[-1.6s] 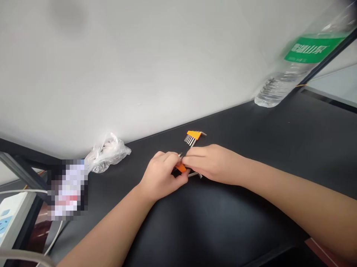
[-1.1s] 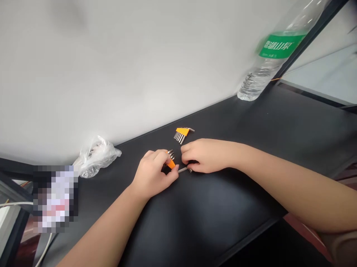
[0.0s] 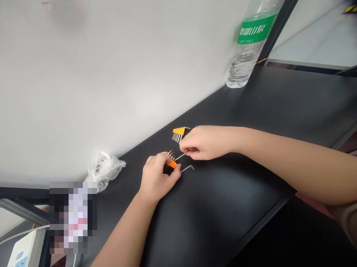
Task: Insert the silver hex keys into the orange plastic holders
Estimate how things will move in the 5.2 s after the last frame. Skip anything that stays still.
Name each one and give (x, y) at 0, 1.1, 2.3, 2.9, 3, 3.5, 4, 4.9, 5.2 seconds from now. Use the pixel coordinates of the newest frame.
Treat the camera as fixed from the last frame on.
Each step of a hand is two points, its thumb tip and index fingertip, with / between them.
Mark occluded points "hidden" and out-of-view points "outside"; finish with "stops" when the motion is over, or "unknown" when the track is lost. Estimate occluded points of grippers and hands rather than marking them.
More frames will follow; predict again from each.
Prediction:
orange hex key holder: (172, 163) (166, 157) (160, 152) (165, 157) (166, 157) (170, 159) (165, 158) (167, 160) (165, 161)
silver hex key: (181, 156) (172, 158) hidden hidden hidden hidden hidden hidden hidden
silver hex key: hidden hidden (183, 168) (175, 154) (174, 155) (174, 157) (169, 152) hidden hidden
thin silver hex key: hidden hidden (185, 170) (185, 170) (185, 170) (185, 170) (185, 170) (183, 172) (176, 159)
left hand: (176, 167)/(170, 165) (171, 163)/(169, 163) (168, 161)/(172, 157) (169, 162)/(170, 157) (170, 162)/(168, 157) (172, 163)/(170, 166) (169, 162)/(164, 163) stops
right hand: (192, 154)/(197, 155) (180, 160)/(180, 160) (191, 163)/(195, 168) (187, 154)/(189, 156) (186, 154)/(188, 157) (178, 154)/(181, 157) (170, 148)/(166, 148) (192, 172)/(193, 173) (190, 163)/(189, 164)

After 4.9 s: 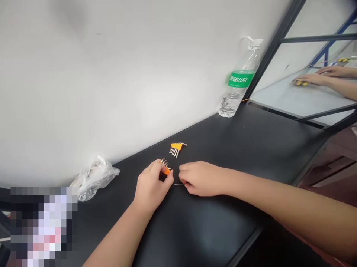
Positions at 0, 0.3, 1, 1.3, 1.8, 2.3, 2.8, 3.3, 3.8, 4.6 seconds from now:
orange hex key holder: (166, 171) (164, 171) (165, 172) (169, 175) (169, 175) (168, 175) (164, 172) (162, 170) (165, 173) (149, 162)
orange hex key holder: (177, 146) (177, 146) (177, 146) (177, 146) (177, 146) (177, 146) (177, 146) (177, 146) (176, 146) (174, 159)
thin silver hex key: (180, 184) (175, 170) (175, 172) (176, 174) (175, 177) (173, 176) (168, 171) (167, 170) hidden hidden
bunch of silver hex keys: (174, 152) (174, 152) (174, 152) (174, 152) (174, 152) (174, 152) (174, 152) (174, 152) (172, 152) (169, 165)
left hand: (168, 173)/(164, 175) (166, 173)/(163, 175) (167, 176)/(165, 176) (168, 177)/(167, 178) (169, 178)/(169, 181) (167, 177)/(169, 182) (164, 174)/(164, 177) (163, 175)/(162, 176) (168, 176)/(167, 174) (155, 170)/(158, 154)
right hand: (188, 185)/(189, 186) (187, 175)/(187, 176) (186, 174)/(172, 178) (186, 175)/(173, 181) (180, 175)/(175, 180) (176, 173)/(177, 180) (167, 169)/(170, 171) (170, 172)/(170, 178) (181, 159)/(177, 162) (182, 163)/(176, 157)

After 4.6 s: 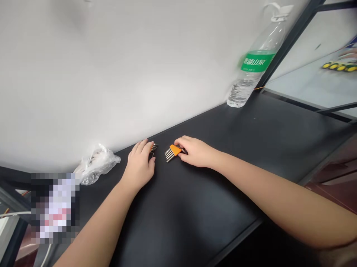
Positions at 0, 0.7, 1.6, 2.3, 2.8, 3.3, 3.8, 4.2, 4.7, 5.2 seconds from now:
orange hex key holder: (149, 151) (146, 143) stops
orange hex key holder: (175, 150) (169, 159) (172, 160) (169, 161) (170, 161) (170, 162) (169, 161) (166, 160) (168, 162) (169, 163)
bunch of silver hex keys: (170, 155) (164, 163) (166, 165) (186, 152) (192, 157) (189, 157) (187, 154) (187, 154) (187, 154) hidden
large silver hex key: hidden hidden hidden hidden hidden (197, 158) (197, 155) (197, 163) (180, 158) (178, 158)
left hand: (155, 159)/(159, 144) (170, 165)/(170, 150) (177, 167)/(172, 155) (173, 167)/(168, 158) (173, 168)/(169, 158) (173, 168)/(169, 157) (172, 167)/(169, 156) (168, 167)/(167, 153) (172, 169)/(166, 157) (174, 169)/(167, 158)
right hand: (182, 153)/(176, 148) (171, 156)/(169, 153) (166, 144)/(173, 159) (179, 136)/(191, 146) (178, 143)/(188, 148) (180, 141)/(186, 143) (203, 151)/(199, 151) (205, 158)/(207, 155) (187, 153)/(191, 149) (185, 153)/(188, 149)

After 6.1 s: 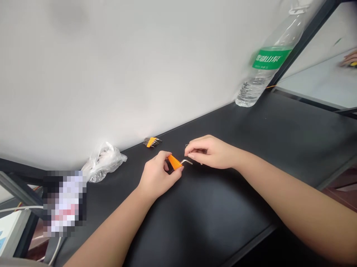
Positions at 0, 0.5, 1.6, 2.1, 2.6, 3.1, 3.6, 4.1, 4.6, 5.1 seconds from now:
silver hex key: hidden (198, 155) (195, 147) (186, 151) (184, 152) (183, 153) (179, 157) (179, 159) (182, 161) (179, 160)
silver hex key: hidden hidden hidden hidden hidden hidden hidden hidden (195, 149) (200, 142)
left hand: (181, 169)/(172, 157) (181, 169)/(173, 157) (182, 169)/(174, 157) (182, 170)/(174, 156) (180, 169)/(172, 156) (178, 167)/(170, 154) (177, 165)/(169, 153) (177, 165)/(169, 151) (178, 166)/(173, 150) (173, 165)/(171, 149)
right hand: (191, 158)/(189, 162) (197, 149)/(197, 150) (209, 150)/(205, 145) (187, 153)/(186, 144) (184, 152)/(182, 145) (183, 153)/(182, 147) (180, 160)/(168, 152) (179, 159)/(176, 156) (191, 144)/(198, 147) (207, 148)/(206, 148)

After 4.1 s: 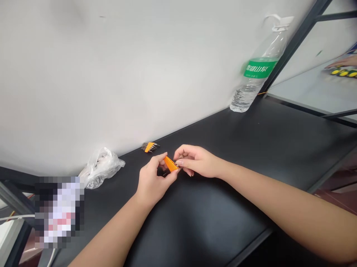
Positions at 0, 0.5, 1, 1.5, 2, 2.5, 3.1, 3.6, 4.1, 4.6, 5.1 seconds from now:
silver hex key: hidden (193, 153) (197, 147) (181, 154) (179, 157) (178, 157) (176, 160) (178, 161) (179, 162) (178, 163) hidden
silver hex key: hidden hidden hidden hidden hidden hidden hidden (189, 153) (193, 159) (189, 148) (181, 155)
left hand: (175, 169)/(167, 156) (176, 170)/(171, 155) (172, 170)/(169, 153) (176, 171)/(172, 155) (177, 171)/(173, 156) (177, 171)/(172, 156) (176, 169)/(170, 154) (177, 169)/(171, 154) (177, 170)/(172, 155) (176, 172)/(173, 155) (178, 172)/(176, 157)
right hand: (177, 164)/(174, 160) (188, 149)/(196, 152) (204, 153)/(204, 152) (181, 154)/(179, 151) (182, 155)/(179, 154) (182, 154)/(178, 155) (181, 158)/(173, 155) (195, 157)/(196, 159) (198, 160)/(197, 163) (197, 157)/(195, 153) (183, 156)/(177, 156)

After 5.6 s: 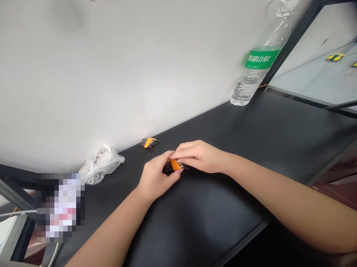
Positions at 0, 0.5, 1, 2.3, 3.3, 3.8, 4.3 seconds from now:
silver hex key: hidden hidden (186, 151) (179, 151) (178, 153) hidden hidden
right hand: (181, 161)/(171, 163) (177, 157)/(181, 157) (196, 157)/(189, 153) (181, 149)/(177, 150) (179, 151)/(179, 151) (189, 153)/(187, 154) (188, 157)/(188, 158)

